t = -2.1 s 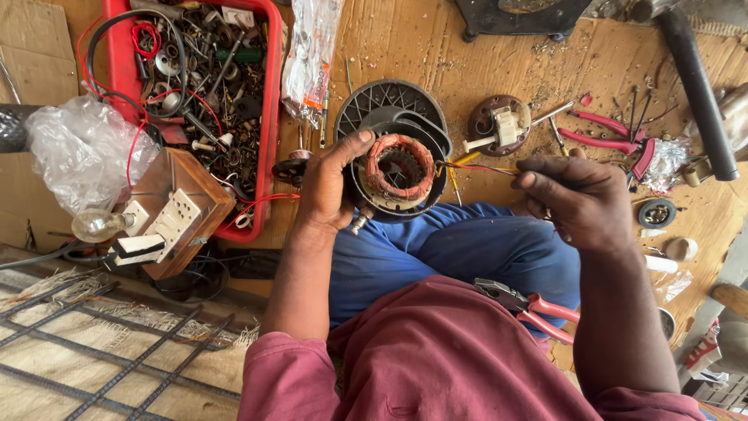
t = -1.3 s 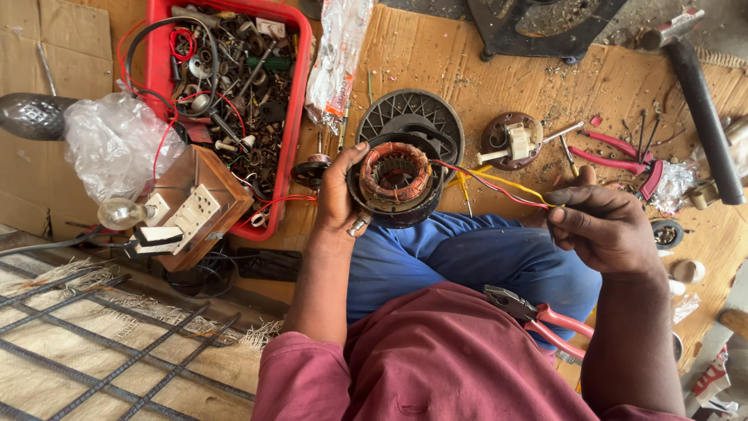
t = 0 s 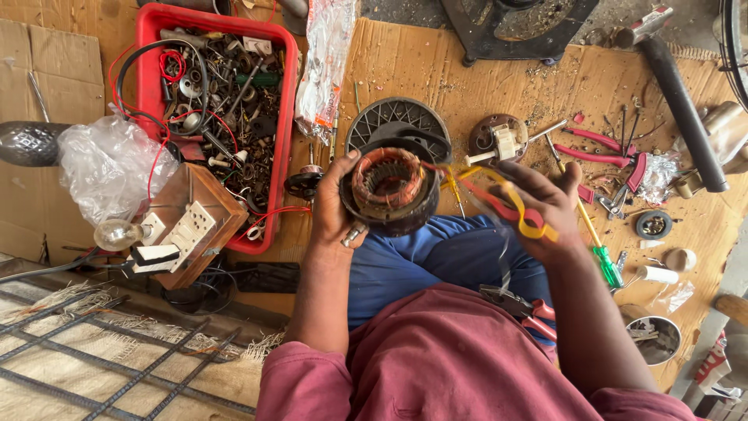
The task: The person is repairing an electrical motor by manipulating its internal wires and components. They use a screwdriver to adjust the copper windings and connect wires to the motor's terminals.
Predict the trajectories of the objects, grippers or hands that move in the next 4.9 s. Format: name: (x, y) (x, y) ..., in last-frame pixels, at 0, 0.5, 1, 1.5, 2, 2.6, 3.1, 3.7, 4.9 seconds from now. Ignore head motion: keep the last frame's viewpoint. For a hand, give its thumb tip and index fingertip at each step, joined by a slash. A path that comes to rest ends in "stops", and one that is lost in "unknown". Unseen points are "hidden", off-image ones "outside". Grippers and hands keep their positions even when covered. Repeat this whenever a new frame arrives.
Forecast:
black motor housing with copper windings: (389, 185) (398, 200) (412, 210) (407, 204) (403, 199) (400, 204) (405, 208) (420, 226) (415, 176)
red and black lead wires: (500, 207) (477, 260) (519, 263) (477, 261) (472, 257) (468, 247) (468, 268) hidden (439, 268)
left hand: (348, 156)/(372, 153) (360, 168)/(388, 168) (378, 181)/(391, 159) (371, 210)/(372, 158) (372, 221)/(370, 167) (380, 216)/(377, 171) (384, 240)/(378, 186) (404, 286)/(419, 277) (396, 142)/(399, 129)
right hand: (508, 188)/(501, 162) (443, 209)/(431, 189) (459, 230)/(454, 213) (464, 227)/(466, 199) (460, 242)/(457, 222) (455, 223)/(457, 212) (450, 244)/(458, 213) (484, 303)/(452, 186) (469, 189)/(455, 187)

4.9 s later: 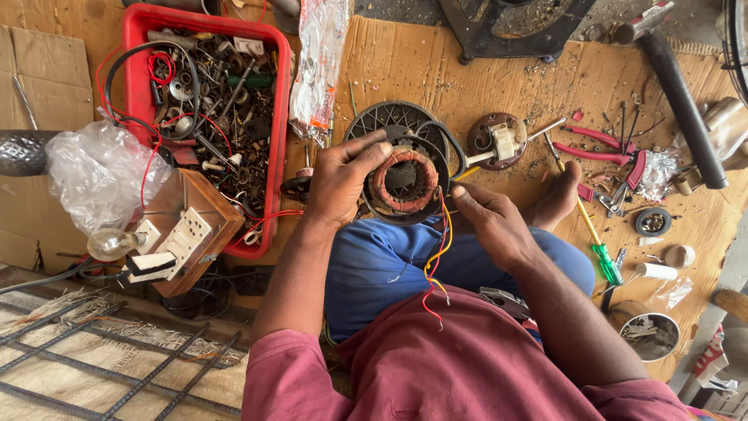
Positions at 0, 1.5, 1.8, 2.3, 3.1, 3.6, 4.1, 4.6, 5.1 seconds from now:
black motor housing with copper windings: (404, 180) (399, 155) (409, 171) (410, 183) (405, 170) (402, 180) (402, 191) (400, 195) (397, 196)
red and black lead wires: (430, 271) (428, 170) (355, 129) (352, 122) (339, 110) (351, 109) (356, 120) (353, 124) (352, 128)
left hand: (384, 148)/(387, 132) (381, 109)/(378, 136) (381, 134)/(406, 141) (342, 148)/(420, 151) (358, 121)/(419, 139) (364, 152)/(407, 163) (368, 174)/(405, 181) (368, 181)/(407, 175) (365, 181)/(400, 175)
right hand: (458, 192)/(445, 189) (450, 142)/(445, 129) (458, 159)/(457, 115) (460, 136)/(445, 147) (448, 141)/(433, 138) (448, 159)/(437, 146) (449, 168)/(440, 151) (445, 174)/(437, 156) (440, 175)/(432, 157)

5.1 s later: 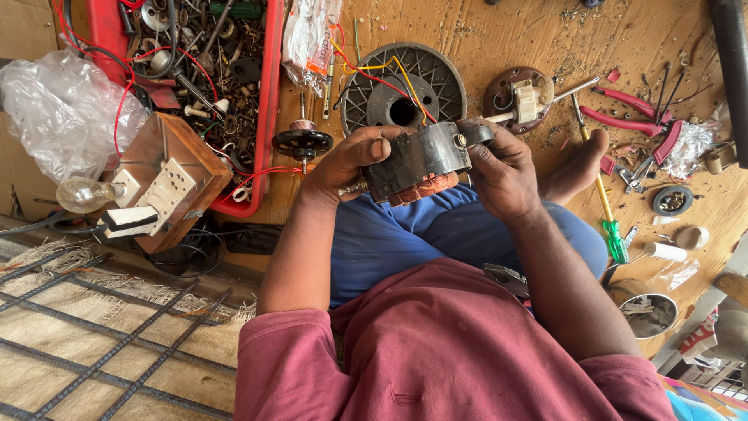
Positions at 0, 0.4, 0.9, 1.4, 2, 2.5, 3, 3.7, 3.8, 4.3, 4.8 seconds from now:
black motor housing with copper windings: (416, 161) (419, 161) (421, 158) (422, 159) (423, 159) (423, 153) (416, 155) (410, 156) (410, 155) (413, 156) (423, 141)
red and black lead wires: (372, 77) (373, 74) (379, 72) (345, 105) hidden hidden hidden hidden hidden hidden hidden
left hand: (383, 142)/(422, 137) (386, 143)/(429, 138) (388, 131)/(423, 147) (368, 91)/(441, 156) (369, 97)/(425, 180) (364, 85)/(414, 115) (354, 76)/(412, 96) (372, 87)/(407, 95) (370, 92)/(405, 98) (371, 96)/(403, 100) (381, 106)/(414, 98)
right hand: (468, 141)/(461, 118) (469, 141)/(462, 116) (482, 136)/(466, 113) (479, 145)/(461, 109) (473, 147)/(451, 119) (473, 140)/(450, 126) (472, 146)/(453, 143) (478, 150)/(460, 157) (479, 153)/(457, 156) (479, 154)/(450, 152) (482, 157)/(488, 137)

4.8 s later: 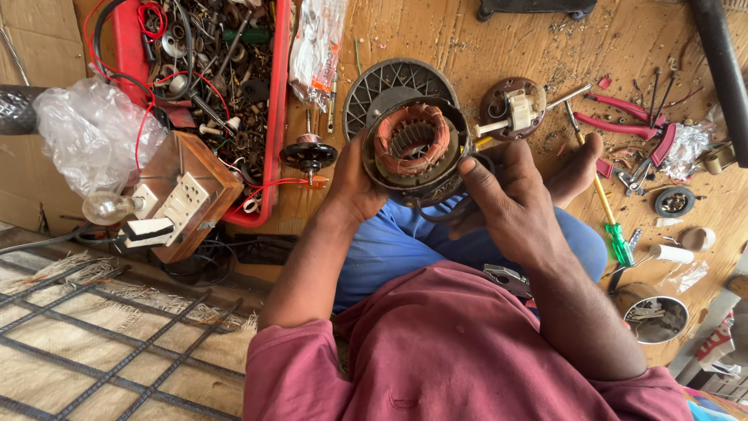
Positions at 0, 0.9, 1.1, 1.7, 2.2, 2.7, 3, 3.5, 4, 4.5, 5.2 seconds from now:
black motor housing with copper windings: (415, 150) (428, 151) (429, 151) (431, 145) (397, 142) (406, 142) (410, 144) (410, 143) (413, 147) (411, 143) (403, 140)
red and black lead wires: hidden hidden hidden (452, 77) (424, 51) (399, 48) (414, 42) (417, 53) (432, 60) (435, 62) (403, 63)
left hand: (376, 121)/(406, 112) (381, 114)/(405, 113) (378, 112)/(407, 108) (359, 116)/(389, 105) (322, 131)/(361, 99) (366, 116)/(377, 104) (389, 131)/(386, 108) (392, 133)/(384, 105) (397, 139)/(384, 107) (387, 125)/(382, 104) (374, 113)/(377, 101)
right hand: (468, 160)/(475, 143) (485, 181)/(491, 158) (488, 185)/(495, 157) (487, 166)/(493, 140) (454, 157)/(451, 132) (455, 171)/(452, 157) (456, 176)/(458, 169) (476, 181)/(469, 166) (436, 174)/(443, 155) (444, 161)/(444, 148) (453, 157)/(440, 143)

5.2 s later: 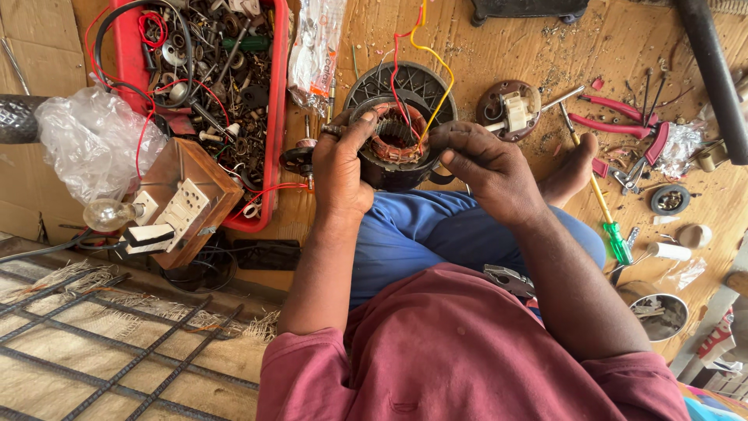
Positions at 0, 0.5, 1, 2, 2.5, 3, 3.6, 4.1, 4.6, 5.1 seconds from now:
black motor housing with copper windings: (397, 143) (393, 142) (395, 144) (393, 108) (390, 116) stops
red and black lead wires: (395, 68) (385, 70) (405, 76) (402, 36) (370, 84) (369, 106) (466, 67) (473, 67) (485, 77) (482, 71)
left hand: (368, 117)/(371, 105) (364, 119)/(368, 107) (371, 124)/(371, 108) (379, 99)/(375, 90) (410, 158)/(399, 146) (400, 159)/(396, 149) (397, 162)/(392, 154) (400, 161)/(392, 149) (405, 156)/(394, 163) (403, 155)/(395, 163)
right hand: (446, 158)/(433, 145) (426, 165)/(424, 139) (425, 173)/(425, 153) (427, 139)/(426, 121) (416, 154)/(415, 139) (423, 151)/(422, 136) (441, 137)/(444, 125) (448, 136)/(451, 123) (452, 129)/(458, 118) (448, 128)/(458, 107)

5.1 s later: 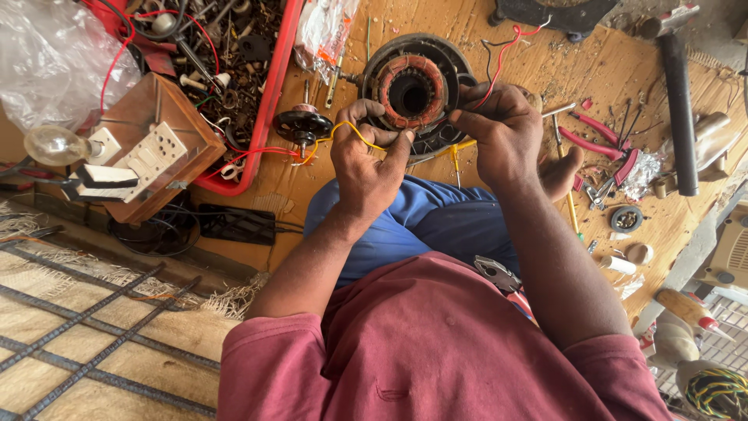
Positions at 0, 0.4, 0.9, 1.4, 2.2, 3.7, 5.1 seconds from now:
red and black lead wires: (497, 68) (494, 64) (499, 69) (502, 160) (500, 61) (486, 120) (584, 62)
left hand: (409, 136)/(399, 143) (407, 135)/(398, 135) (410, 137)/(395, 146) (407, 133)/(390, 146) (410, 136)/(395, 145) (420, 117)/(407, 113) (408, 147)/(403, 80)
right hand: (455, 118)/(467, 99) (452, 117)/(461, 99) (455, 122)/(468, 107) (425, 169)/(441, 170) (455, 123)/(464, 113) (447, 144)/(449, 140) (455, 175)/(444, 160)

